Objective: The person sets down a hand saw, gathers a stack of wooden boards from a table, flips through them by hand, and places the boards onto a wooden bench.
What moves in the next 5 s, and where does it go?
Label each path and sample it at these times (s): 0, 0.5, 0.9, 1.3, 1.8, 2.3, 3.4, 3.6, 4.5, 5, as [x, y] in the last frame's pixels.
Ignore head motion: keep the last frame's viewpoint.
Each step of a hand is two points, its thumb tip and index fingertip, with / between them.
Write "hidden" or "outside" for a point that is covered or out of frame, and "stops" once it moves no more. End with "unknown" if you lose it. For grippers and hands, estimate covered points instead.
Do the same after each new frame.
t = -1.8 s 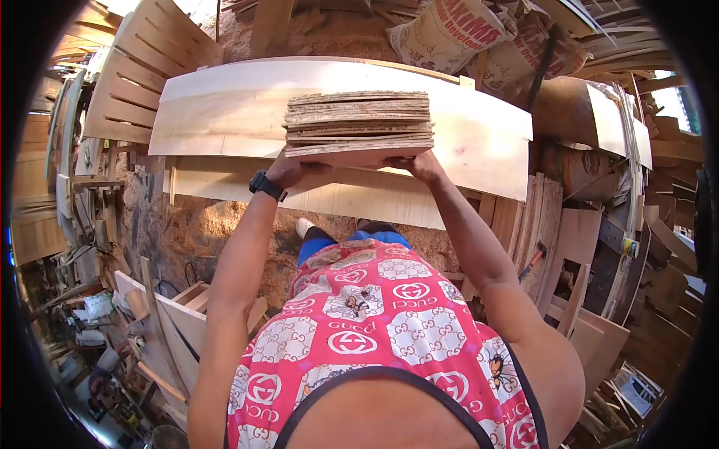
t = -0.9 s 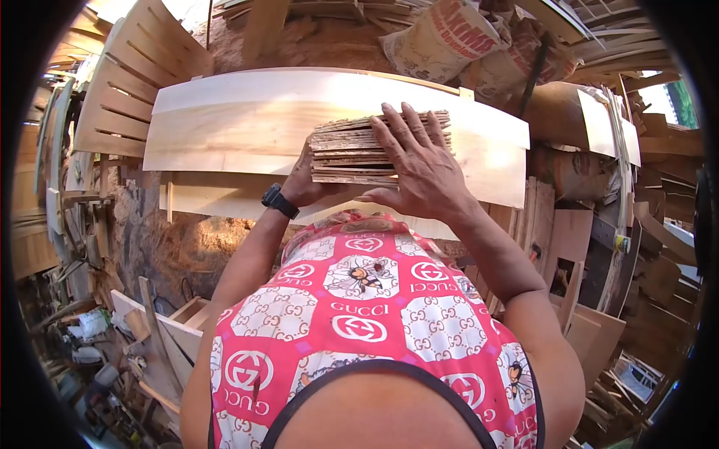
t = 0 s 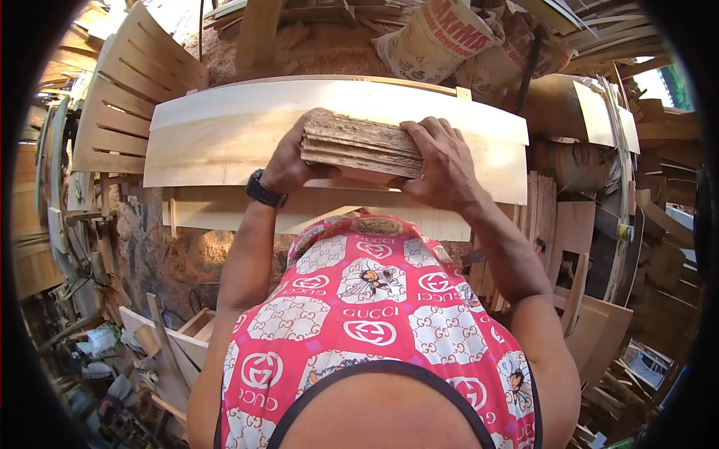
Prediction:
stack of thin plywood boards: [368, 147] [340, 136] [351, 152] [355, 156] stops
left hand: [339, 173]/[331, 115] [306, 97]/[307, 70] [320, 92]/[317, 90] [319, 95]/[315, 88] [317, 94]/[313, 88] [316, 98]/[314, 89] [314, 103]/[310, 94] stops
right hand: [398, 178]/[407, 126] [365, 180]/[387, 133] [377, 145]/[385, 130] [386, 132]/[375, 112] [385, 135]/[370, 111] [384, 140]/[369, 123] [380, 151]/[365, 130] stops

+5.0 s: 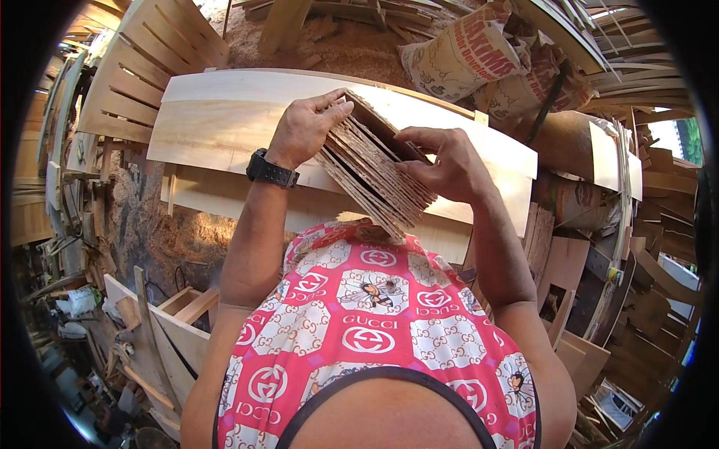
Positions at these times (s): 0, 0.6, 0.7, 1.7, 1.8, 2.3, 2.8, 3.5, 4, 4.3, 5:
left hand: [350, 105]/[345, 95] [350, 107]/[345, 97] [350, 107]/[346, 97] [357, 107]/[331, 117] [357, 107]/[333, 117] [357, 111]/[337, 115] [352, 110]/[338, 110] [355, 109]/[340, 110] [360, 108]/[341, 110] [359, 110]/[341, 110] [362, 116]/[343, 106]
right hand: [406, 164]/[399, 140] [408, 165]/[400, 141] [411, 162]/[399, 141] [409, 164]/[403, 142] [410, 165]/[404, 143] [409, 163]/[404, 142] [421, 151]/[410, 139] [410, 173]/[410, 141] [414, 174]/[410, 141] unknown

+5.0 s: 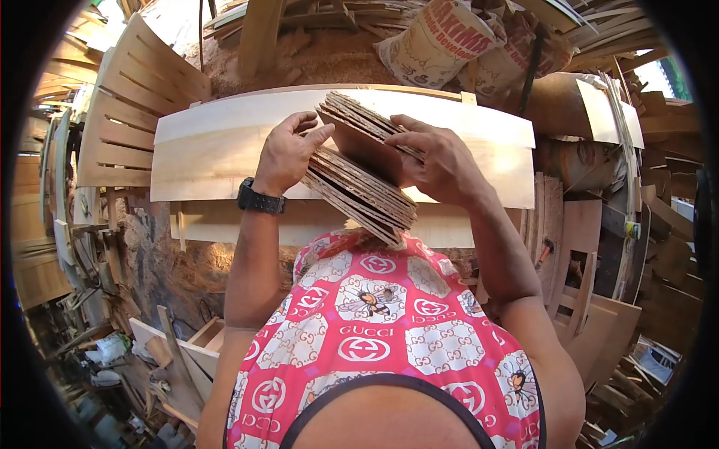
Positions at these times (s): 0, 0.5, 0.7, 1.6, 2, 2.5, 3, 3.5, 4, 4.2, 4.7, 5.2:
left hand: [329, 126]/[313, 119] [334, 126]/[320, 124] [331, 129]/[328, 131] [336, 119]/[332, 122] [335, 119]/[332, 120] [336, 123]/[333, 118] [337, 128]/[334, 115] stops
right hand: [409, 155]/[393, 140] [414, 159]/[401, 145] [414, 163]/[398, 148] [409, 179]/[394, 150] [407, 181]/[393, 150] [407, 176]/[395, 151] [408, 171]/[392, 157] [407, 173]/[392, 158] [403, 190]/[396, 168] [403, 191]/[397, 169] [401, 191]/[398, 170] [393, 190]/[399, 172]

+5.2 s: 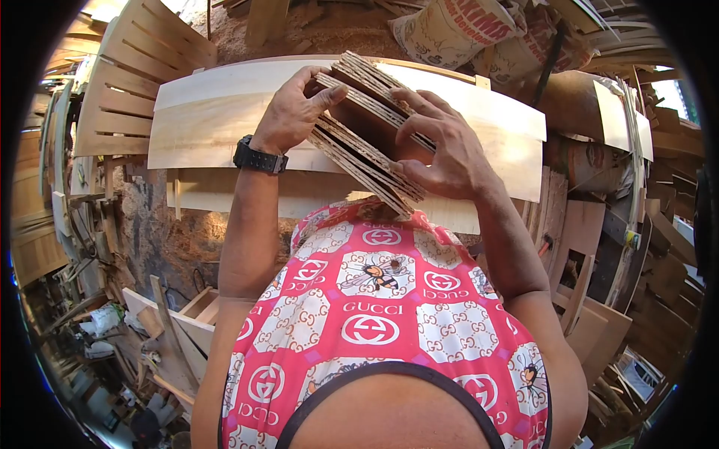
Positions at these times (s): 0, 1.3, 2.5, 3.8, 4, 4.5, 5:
left hand: [346, 89]/[338, 80] [350, 101]/[335, 76] [354, 102]/[332, 77] [352, 107]/[335, 77] stops
right hand: [402, 162]/[410, 144] [408, 150]/[402, 139] [406, 152]/[404, 138] [407, 167]/[400, 155] [407, 167]/[403, 151] [404, 180]/[405, 148] [404, 181]/[406, 149]

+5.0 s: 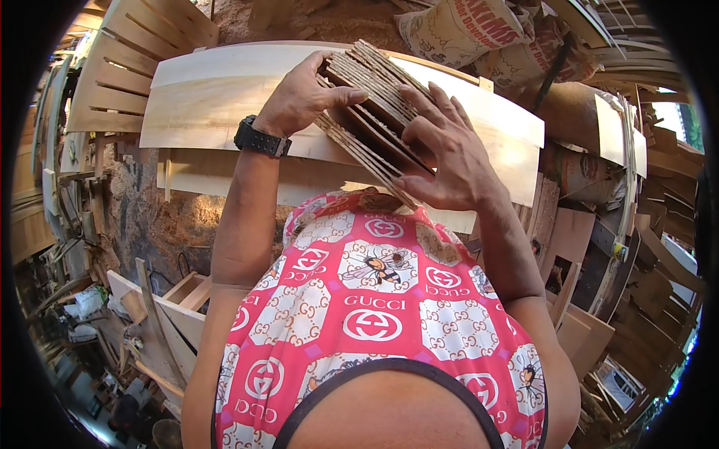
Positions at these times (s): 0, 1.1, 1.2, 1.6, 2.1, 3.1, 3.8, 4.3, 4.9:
stack of thin plywood boards: [374, 118] [378, 113] [378, 112] [367, 117] [362, 119] [461, 124] [461, 145] [473, 150] [473, 150]
left hand: [363, 96]/[351, 61] [364, 92]/[354, 61] [364, 88]/[354, 63] [351, 63]/[342, 61] [322, 120]/[331, 85] [309, 217]/[301, 219] [310, 226]/[308, 236] [314, 249]/[309, 252] [286, 268]/[284, 264]
right hand: [409, 173]/[413, 141] [398, 178]/[414, 136] [399, 174]/[411, 132] [399, 164]/[401, 107] [380, 153]/[409, 84] [513, 141]/[505, 136] [497, 178]/[496, 171] [470, 135]/[482, 116] unknown

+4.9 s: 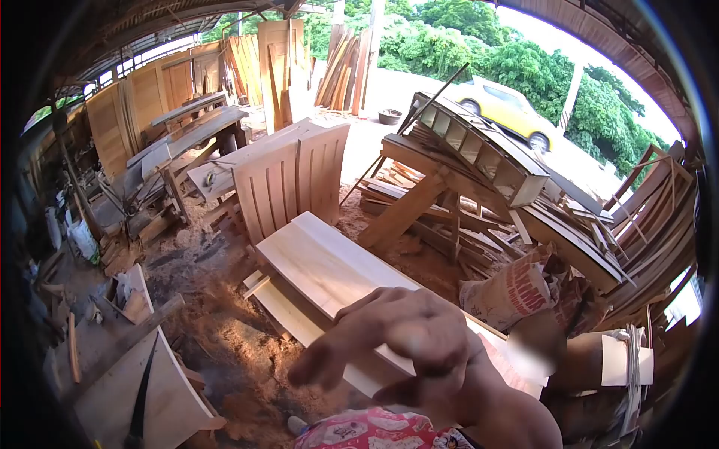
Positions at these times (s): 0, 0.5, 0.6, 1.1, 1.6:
left hand: [288, 416]/[286, 414] [252, 404]/[252, 401] [247, 408]/[248, 405] [239, 417]/[241, 414] [238, 381]/[240, 377]
right hand: [377, 397]/[336, 342] [135, 422]/[107, 416] outside unknown

